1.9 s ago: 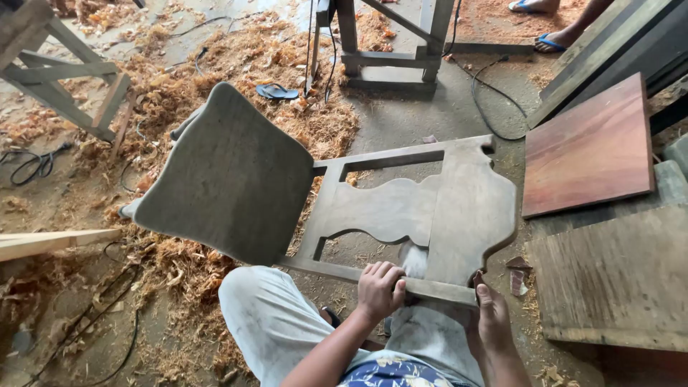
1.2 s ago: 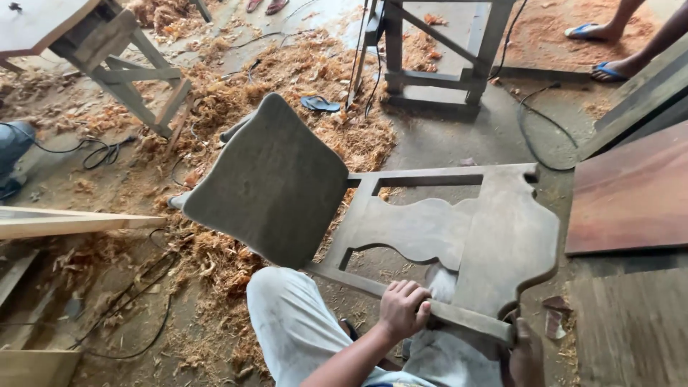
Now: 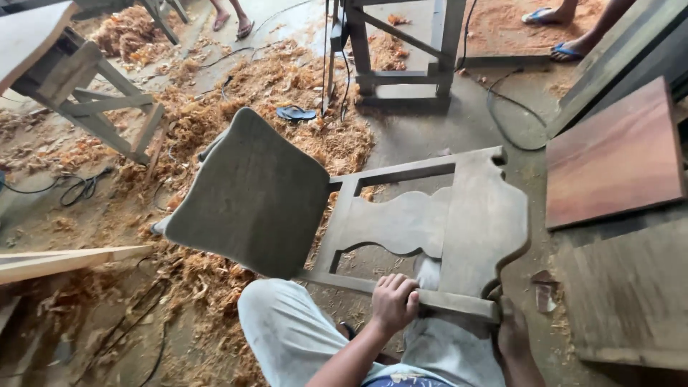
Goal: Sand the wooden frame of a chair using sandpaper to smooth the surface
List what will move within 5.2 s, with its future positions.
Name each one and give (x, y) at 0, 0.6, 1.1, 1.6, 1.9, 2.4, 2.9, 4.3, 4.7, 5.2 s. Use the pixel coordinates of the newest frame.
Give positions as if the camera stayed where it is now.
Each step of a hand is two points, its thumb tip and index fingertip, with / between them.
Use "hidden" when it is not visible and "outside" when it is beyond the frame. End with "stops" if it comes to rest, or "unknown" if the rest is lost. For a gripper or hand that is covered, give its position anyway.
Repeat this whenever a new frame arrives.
folded reddish-brown sandpaper: (497, 295) (504, 302) (509, 321) (494, 313) (513, 314) (501, 292) (480, 293) (494, 300) stops
left hand: (419, 292)/(417, 288) (416, 286)/(414, 286) (418, 298)/(416, 294) (410, 295)/(410, 291) (411, 292)/(414, 285) (411, 282)/(414, 277) (410, 287)/(412, 281) (400, 333)/(413, 303) (373, 327)/(384, 308) (400, 298)/(409, 286)
right hand: (506, 298)/(488, 298) (517, 301)/(505, 295) (518, 310)/(509, 331) (501, 299)/(498, 331) (511, 302)/(521, 331) (493, 281)/(502, 310) (467, 284)/(485, 314) (479, 294)/(487, 314) (484, 288)/(495, 305) (489, 295)/(492, 304)

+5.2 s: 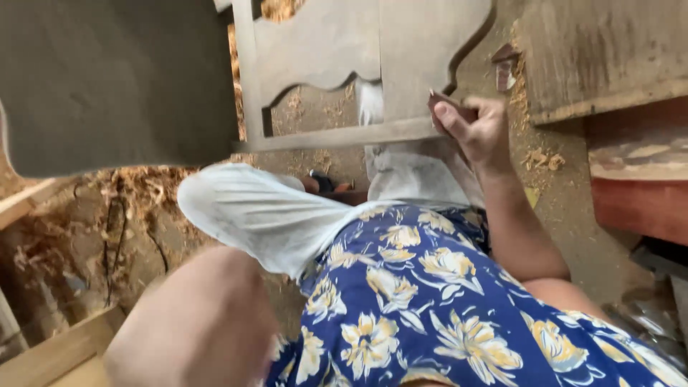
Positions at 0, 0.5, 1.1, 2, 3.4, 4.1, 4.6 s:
folded reddish-brown sandpaper: (447, 109) (451, 109) (449, 108) (494, 112) (452, 117) (462, 115) (466, 111)
left hand: (323, 189)/(330, 166) (353, 106)/(345, 129) (347, 109)/(339, 130) (339, 113)/(337, 129) (348, 104)/(336, 124) (346, 121)/(337, 139) (350, 124)/(340, 141)
right hand: (439, 112)/(446, 119) (432, 107)/(473, 134) (435, 103)/(468, 125) (498, 97)/(498, 120) (438, 109)/(458, 129) (457, 107)/(462, 125) (445, 111)/(465, 116)

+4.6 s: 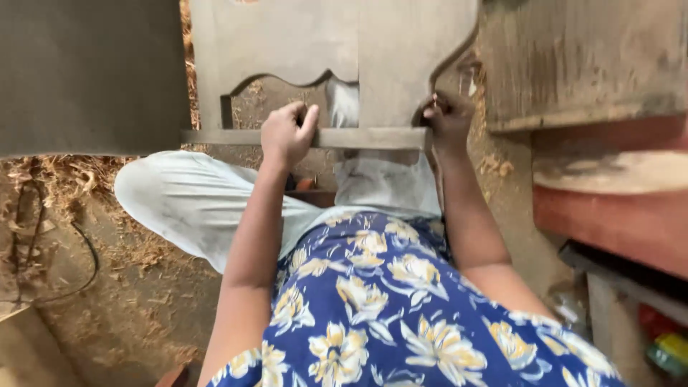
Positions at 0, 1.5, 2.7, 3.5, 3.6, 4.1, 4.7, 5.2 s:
folded reddish-brown sandpaper: (434, 106) (442, 102) (409, 108) (389, 106) (388, 104) (479, 80) (418, 109) (419, 110)
left hand: (319, 110)/(307, 128) (312, 107)/(299, 125) (300, 106)/(292, 126) (289, 107)/(292, 129) (288, 106)/(290, 127) (295, 98)/(291, 103) (444, 142)/(445, 101) (432, 126)/(434, 87)
right hand: (415, 104)/(433, 112) (428, 111)/(454, 81) (400, 117)/(408, 107) (368, 126)/(400, 124) (374, 112)/(402, 108) (490, 89)/(468, 112) (405, 138)/(419, 106) (425, 116)/(432, 109)

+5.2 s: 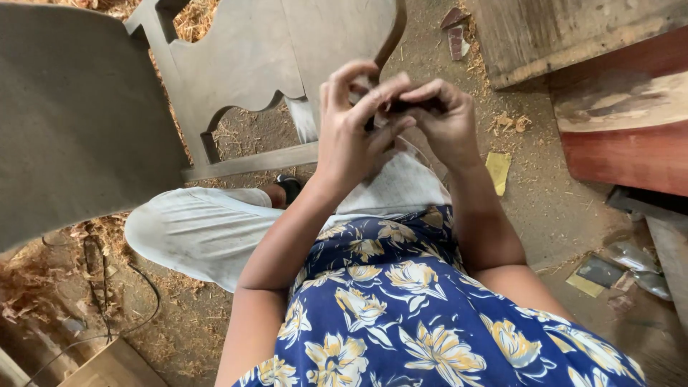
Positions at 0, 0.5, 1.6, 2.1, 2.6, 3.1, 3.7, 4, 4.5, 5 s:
folded reddish-brown sandpaper: (396, 106) (382, 122) (364, 103) (410, 71) (379, 79) (370, 70) (383, 42) (391, 63) (387, 68) (392, 62)
left hand: (413, 118)/(403, 81) (295, 139)/(284, 103) (295, 120)/(286, 93) (283, 127)/(278, 99) (283, 123)/(268, 101) (281, 128)/(271, 112) (295, 114)/(283, 107) (289, 119)/(279, 111) (285, 125)/(278, 116) (285, 126)/(276, 119)
right hand: (405, 110)/(409, 101) (385, 121)/(395, 112) (365, 109)/(377, 101) (406, 89)/(419, 77) (387, 97)/(383, 81) (386, 73)/(384, 72) (392, 63)/(390, 27) (399, 71)/(402, 58) (393, 76)/(400, 65) (399, 68)/(399, 56)

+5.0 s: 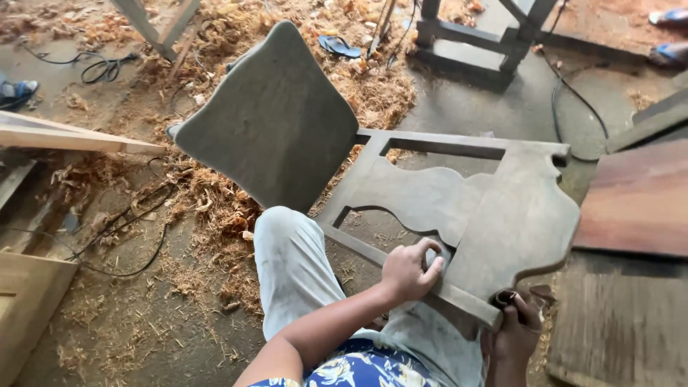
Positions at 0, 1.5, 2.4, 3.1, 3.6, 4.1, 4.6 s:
folded reddish-brown sandpaper: (506, 299) (477, 303) (500, 304) (499, 302) (491, 298) (496, 296) (503, 302)
right hand: (506, 306)/(515, 301) (483, 310)/(491, 307) (510, 311)/(503, 301) (504, 302)/(509, 303) (501, 301)/(507, 306) (510, 304)/(508, 298) (518, 310)/(514, 296)

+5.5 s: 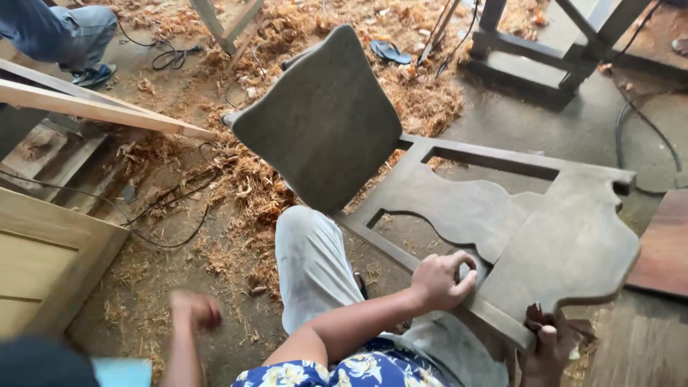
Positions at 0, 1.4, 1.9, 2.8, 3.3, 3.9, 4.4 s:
folded reddish-brown sandpaper: (536, 318) (513, 348) (548, 363) (552, 352) (530, 315) (547, 309) (544, 311)
left hand: (473, 273)/(469, 269) (484, 290)/(485, 283) (489, 290)/(491, 284) (526, 267)/(528, 230) (479, 265)/(479, 235) (480, 253)/(475, 224) (477, 254)/(473, 226)
right hand: (547, 327)/(540, 316) (526, 347)/(545, 344) (572, 374)/(560, 373) (567, 370)/(568, 372) (541, 318)/(548, 354) (550, 308)/(562, 342) (538, 324)/(535, 322)

